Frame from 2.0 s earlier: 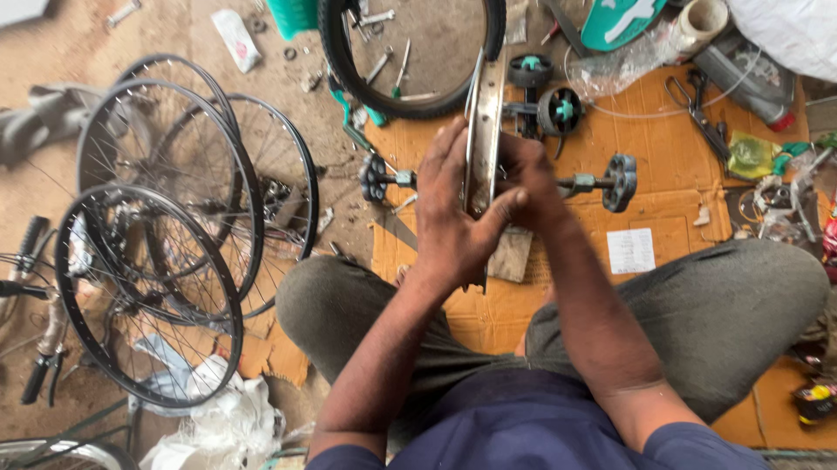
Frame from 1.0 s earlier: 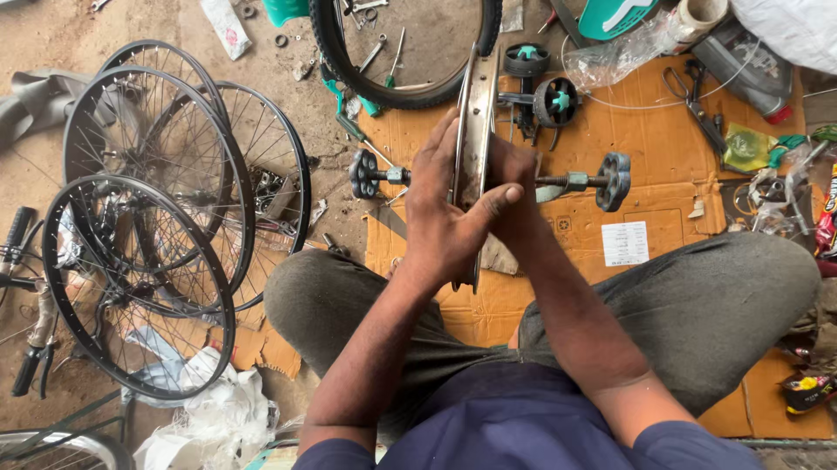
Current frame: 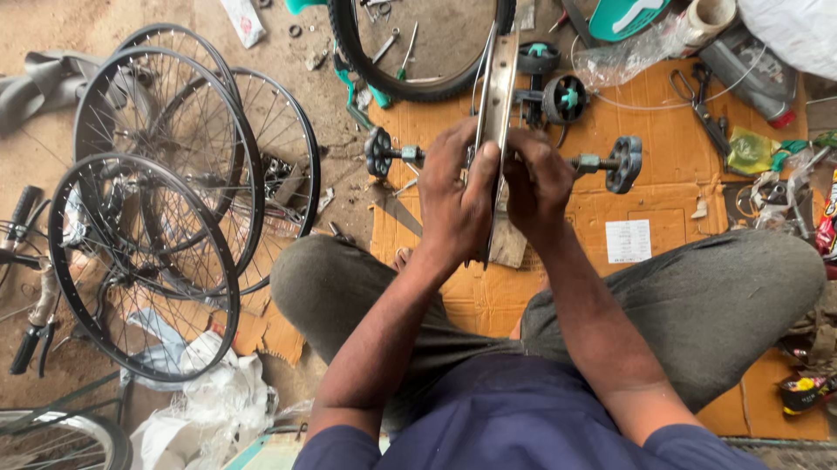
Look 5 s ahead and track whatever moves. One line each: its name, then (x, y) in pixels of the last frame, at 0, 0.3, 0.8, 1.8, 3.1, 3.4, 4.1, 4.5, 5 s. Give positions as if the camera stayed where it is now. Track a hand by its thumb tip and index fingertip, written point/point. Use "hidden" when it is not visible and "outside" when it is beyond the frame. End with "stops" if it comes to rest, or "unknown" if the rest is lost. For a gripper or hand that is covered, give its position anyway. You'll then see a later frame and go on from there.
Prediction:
right hand: (505, 150)/(509, 140) (509, 142)/(511, 130) (500, 148)/(503, 131) (497, 166)/(482, 146) (517, 159)/(512, 133) (508, 185)/(500, 155) (486, 160)/(490, 152) (477, 155)/(488, 147) (495, 175)/(484, 153)

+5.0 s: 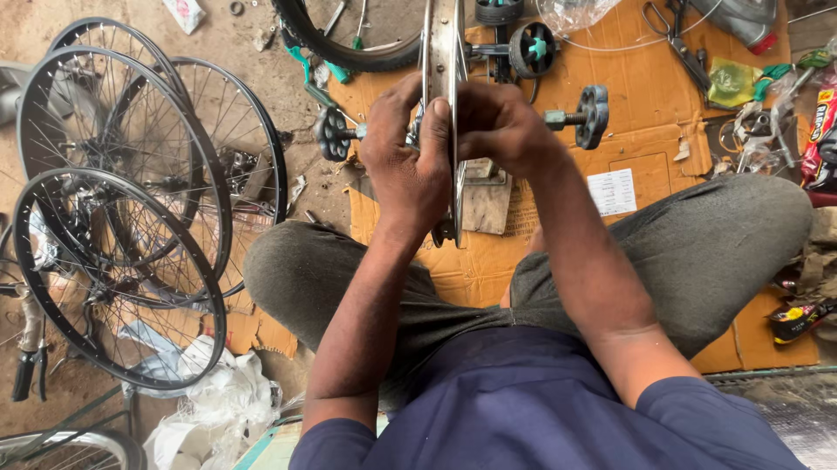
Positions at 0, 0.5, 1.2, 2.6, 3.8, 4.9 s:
left hand: (437, 101)/(426, 74) (408, 101)/(404, 64) (409, 95)/(402, 58) (398, 86)/(406, 65) (442, 112)/(423, 67) (444, 125)/(434, 95)
right hand: (452, 144)/(438, 121) (468, 131)/(463, 118) (465, 136)/(430, 96) (463, 136)/(433, 102) (435, 132)/(431, 123) (467, 53)/(459, 41)

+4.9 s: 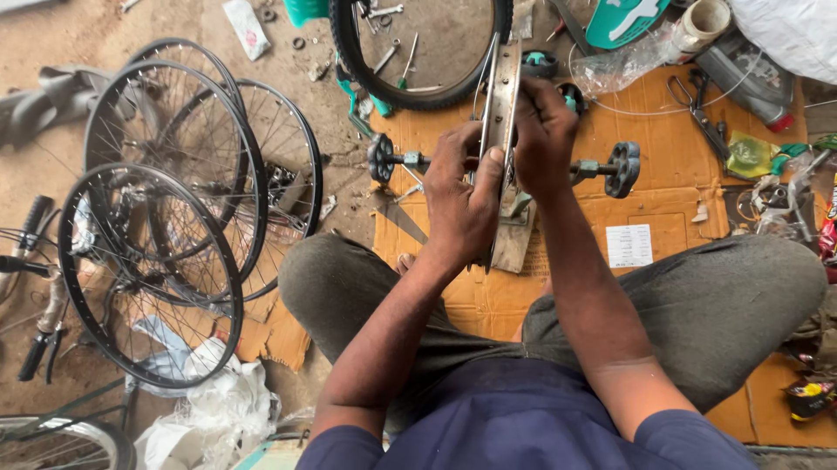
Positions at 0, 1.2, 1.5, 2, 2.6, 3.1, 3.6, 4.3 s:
small silver spoked wheel rim: (497, 146) (489, 149) (483, 151) (478, 145) (481, 149) (475, 144) (490, 148) (485, 155)
left hand: (495, 152)/(488, 126) (496, 155)/(506, 133) (455, 123)/(493, 134) (475, 130)/(463, 115) (479, 137)/(466, 122) (475, 137)/(462, 121) (435, 127)/(455, 122) (464, 137)/(492, 138)
right hand: (517, 95)/(510, 84) (525, 105)/(519, 98) (529, 115)/(530, 107) (489, 148)/(488, 132) (491, 153)/(492, 133) (465, 140)/(479, 114) (473, 137)/(490, 133) (485, 162)/(481, 136)

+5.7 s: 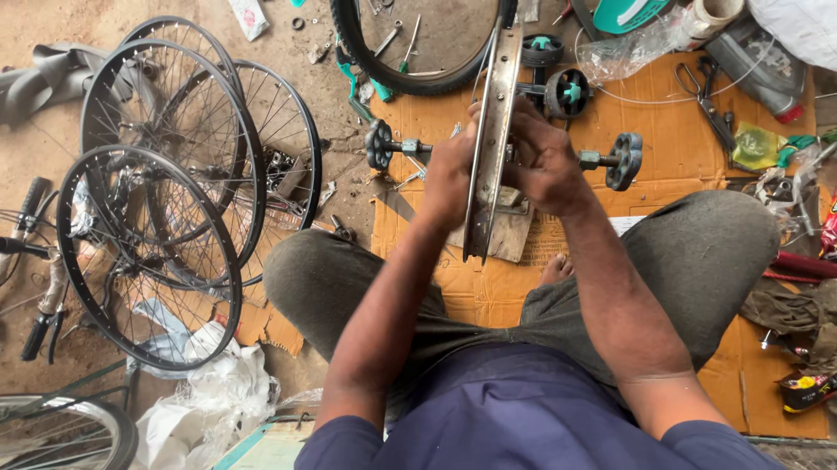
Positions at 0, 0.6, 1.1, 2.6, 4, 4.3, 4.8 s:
left hand: (478, 129)/(498, 141) (471, 150)/(492, 137) (469, 129)/(498, 140) (467, 137)/(500, 142) (462, 132)/(488, 157) (489, 130)/(497, 121) (477, 122)/(501, 124)
right hand: (485, 171)/(482, 126) (470, 163)/(478, 121) (473, 135)/(508, 128) (466, 139)/(483, 121) (461, 136)/(507, 132) (488, 163)/(480, 118) (489, 147)/(484, 102)

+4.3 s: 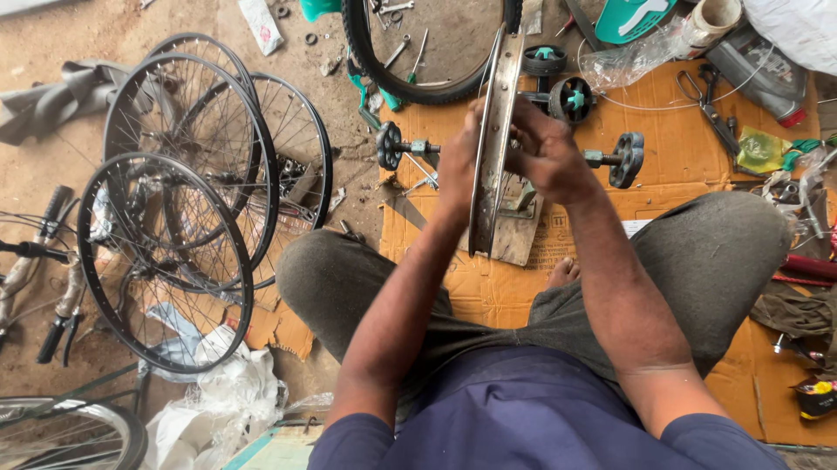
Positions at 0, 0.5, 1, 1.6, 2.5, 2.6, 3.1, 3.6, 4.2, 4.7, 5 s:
left hand: (491, 125)/(499, 117) (479, 117)/(503, 120) (503, 142)/(487, 93) (514, 141)/(475, 89) (527, 153)/(478, 98) (517, 146)/(460, 93) (510, 163)/(475, 94) (510, 143)/(467, 85) (521, 147)/(464, 88) (519, 154)/(471, 93) (528, 154)/(476, 93)
right hand: (490, 156)/(482, 112) (491, 140)/(486, 97) (502, 119)/(504, 96) (513, 124)/(508, 103) (511, 134)/(503, 110) (515, 143)/(500, 104) (491, 144)/(484, 116) (509, 143)/(491, 126) (480, 132)/(468, 114) (504, 147)/(498, 135) (496, 115)/(502, 97)

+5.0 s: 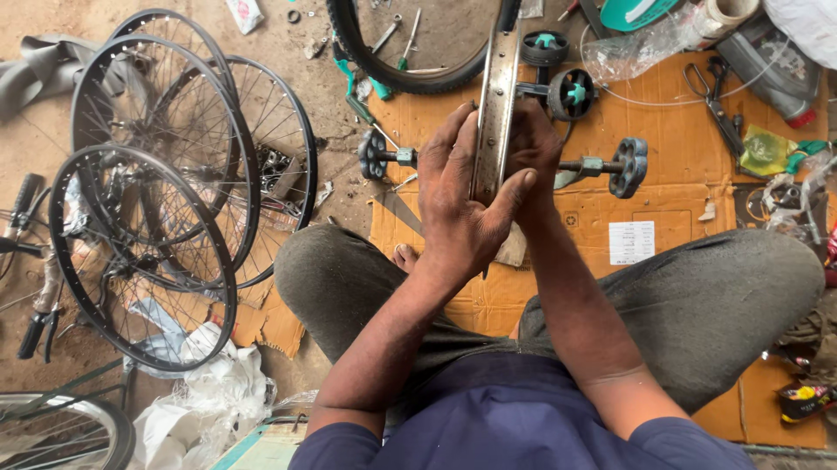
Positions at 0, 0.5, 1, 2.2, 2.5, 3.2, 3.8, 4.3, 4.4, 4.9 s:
small silver spoked wheel rim: (493, 146) (487, 143) (482, 156) (478, 158) (484, 152) (483, 153) (482, 149) (484, 151) stops
left hand: (528, 179)/(474, 115) (523, 174)/(461, 113) (509, 181)/(447, 113) (511, 182)/(461, 123) (514, 176)/(463, 129) (517, 181)/(465, 124) (514, 172)/(466, 119) (514, 170)/(459, 120) (516, 172)/(458, 121) (498, 162)/(473, 120)
right hand: (494, 132)/(500, 112) (500, 150)/(490, 107) (487, 142)/(495, 123) (490, 129)/(491, 126) (474, 145)/(451, 126) (499, 145)/(485, 137) (482, 126)/(480, 101) (520, 167)/(494, 103) (515, 150)/(499, 104) (497, 150)/(491, 130)

